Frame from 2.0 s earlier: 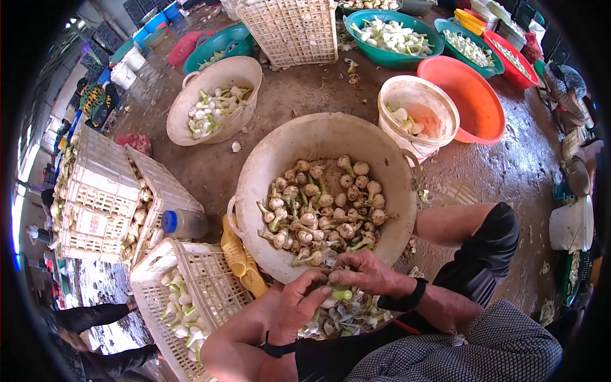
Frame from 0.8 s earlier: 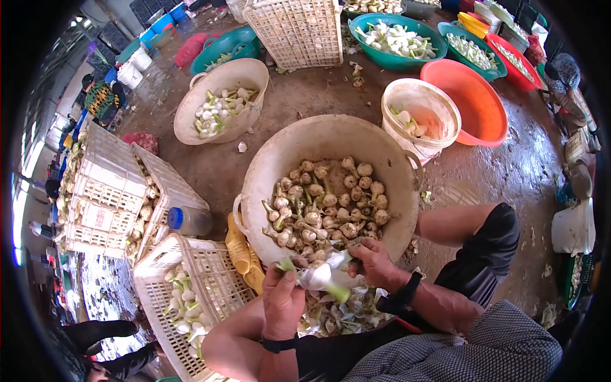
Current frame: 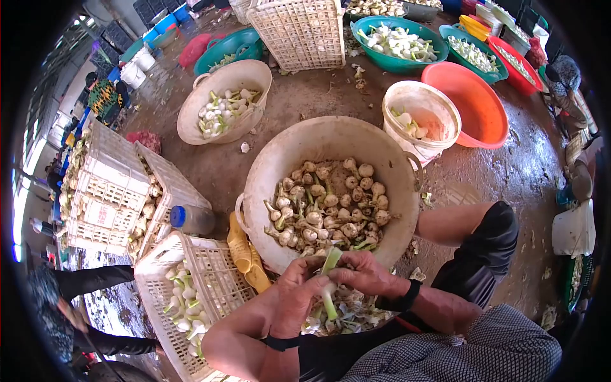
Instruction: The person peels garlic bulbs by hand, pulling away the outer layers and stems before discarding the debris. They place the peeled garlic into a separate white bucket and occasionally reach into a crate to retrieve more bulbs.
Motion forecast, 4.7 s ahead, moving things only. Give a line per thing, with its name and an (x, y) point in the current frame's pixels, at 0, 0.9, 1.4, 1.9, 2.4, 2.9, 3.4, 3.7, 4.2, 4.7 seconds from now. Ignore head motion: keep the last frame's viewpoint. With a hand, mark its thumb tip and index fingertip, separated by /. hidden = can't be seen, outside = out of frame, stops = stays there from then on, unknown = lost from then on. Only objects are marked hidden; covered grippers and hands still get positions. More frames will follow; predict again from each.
garlic bulb with green stem: (326, 286) (309, 270) (323, 272) (320, 272) (293, 285) (152, 344) hidden hidden hidden hidden
large garlic bulb with green stem: (382, 202) (382, 202) (382, 202) (382, 202) (382, 202) (382, 202) (382, 202) (382, 202) (380, 202) (337, 215)
small knife: hidden (325, 283) (344, 267) (346, 252) (327, 299) (326, 308) (327, 303) hidden hidden hidden
left hand: (326, 278)/(321, 259) (298, 271)/(307, 257) (328, 277)/(325, 261) (317, 276)/(319, 259) (288, 300)/(291, 266) (164, 353)/(143, 329) (240, 321)/(232, 277) (271, 305)/(268, 250) (280, 269)/(287, 230) (337, 248)/(323, 215)
right hand: (332, 273)/(327, 269) (337, 300)/(336, 295) (344, 277)/(347, 272) (355, 259)/(353, 259) (338, 308)/(343, 303) (336, 318)/(339, 313) (332, 311)/(340, 307) (349, 237)/(352, 234) (361, 212)/(361, 210) (360, 189)/(352, 191)

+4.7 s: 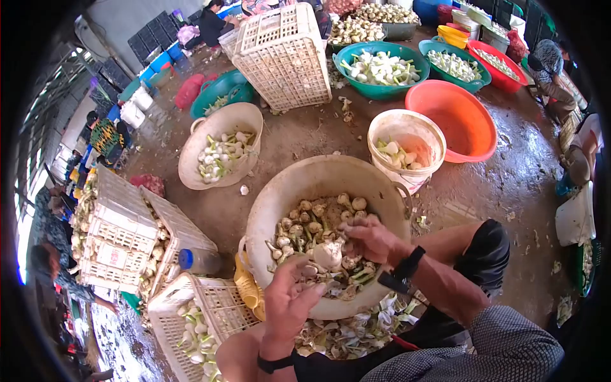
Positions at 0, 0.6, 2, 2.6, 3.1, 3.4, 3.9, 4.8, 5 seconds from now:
large garlic bulb with green stem: (327, 254) (326, 280) (332, 287) (301, 313) (310, 304) (310, 303) (322, 301) (329, 286) (332, 285)
small knife: hidden hidden hidden (328, 301) (337, 302) (338, 301) (340, 291) hidden hidden
left hand: (321, 286)/(308, 259) (330, 294)/(320, 268) (334, 301)/(325, 277) (273, 322)/(288, 286) (281, 303)/(302, 281) (278, 301)/(303, 278) (324, 306)/(320, 279) (336, 304)/(321, 275) (341, 297)/(328, 280)
right hand: (346, 228)/(340, 231) (346, 274)/(345, 280) (350, 285)/(348, 283) (343, 317)/(340, 314) (350, 314)/(343, 311) (352, 308)/(353, 316) (347, 303)/(347, 299) (342, 298)/(338, 309) (342, 298)/(341, 305)

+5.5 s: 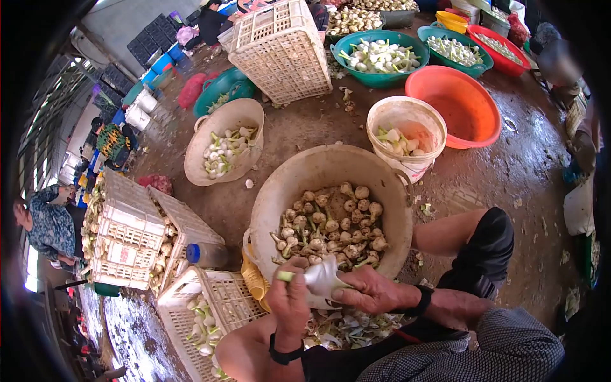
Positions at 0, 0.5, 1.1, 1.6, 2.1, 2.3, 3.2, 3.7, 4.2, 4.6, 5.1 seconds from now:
large garlic bulb with green stem: (317, 279) (252, 302) hidden hidden hidden hidden hidden hidden hidden hidden hidden
garlic bulb with green stem: (379, 244) (379, 244) (379, 244) (371, 245) (305, 284) (290, 305) (310, 297) (301, 298) (311, 300) (299, 298) (286, 299)
left hand: (302, 275)/(302, 267) (223, 293)/(238, 289) (180, 331)/(178, 314) (233, 309)/(236, 300) (294, 308)/(287, 288) (308, 316)/(299, 288) (317, 309)/(309, 288) (314, 309)/(300, 289) (321, 311)/(310, 291) (311, 311)/(295, 290) (295, 311)/(289, 290)
right hand: (337, 293)/(336, 298) (338, 330)/(345, 325) (344, 338)/(346, 333) (382, 246)/(383, 245) (332, 289)/(329, 282) (319, 307)/(313, 300) (330, 301)/(331, 303) (327, 298)/(328, 301) (334, 300)/(335, 301) (341, 312)/(343, 312) (327, 305)/(325, 305)

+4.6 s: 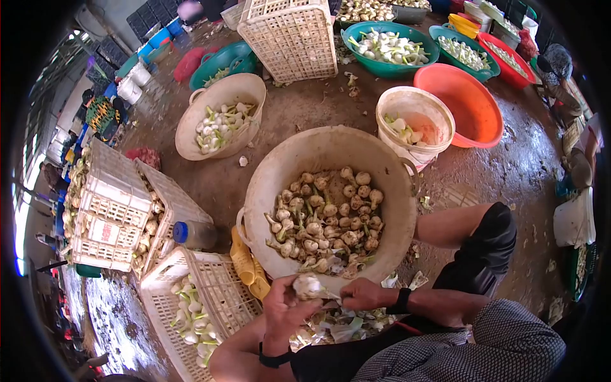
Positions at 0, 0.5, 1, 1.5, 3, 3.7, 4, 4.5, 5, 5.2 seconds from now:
garlic bulb with green stem: (307, 286) (299, 287) (308, 287) (315, 289) (315, 287) (319, 296) (309, 301) (161, 332) hidden hidden
left hand: (319, 300)/(301, 277) (303, 301)/(294, 277) (304, 303)/(306, 276) (314, 298)/(316, 279) (319, 302)/(315, 274) (319, 308)/(322, 280) (315, 310)/(313, 283) (170, 351)/(157, 308) (180, 341)/(190, 305) (200, 328)/(215, 296)
right hand: (344, 302)/(345, 302) (336, 294)/(332, 294) (342, 301)/(340, 306) (339, 290)/(336, 283) (336, 300)/(338, 305) (343, 302)/(346, 310) (354, 272)/(350, 281) (347, 318)/(350, 310) (327, 261)/(331, 258) (320, 235)/(319, 225)

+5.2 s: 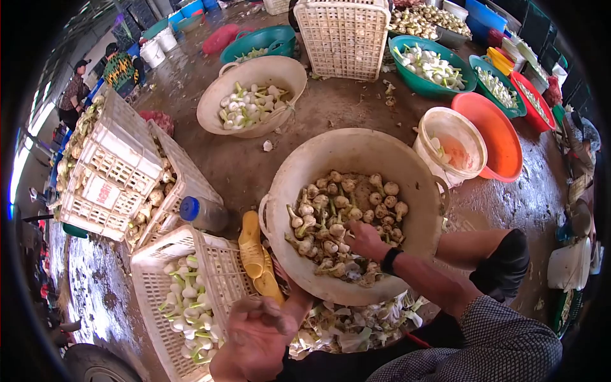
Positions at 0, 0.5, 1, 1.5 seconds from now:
garlic bulb with dirty skin: (337, 230) (337, 253) (350, 299) (360, 301)
left hand: (232, 340)/(253, 299) (298, 308)/(292, 281) (359, 316)/(348, 286) (361, 315)/(361, 289)
right hand: (347, 238)/(347, 228) (341, 256)/(341, 250) (375, 294)/(364, 294) (376, 304)/(373, 301)

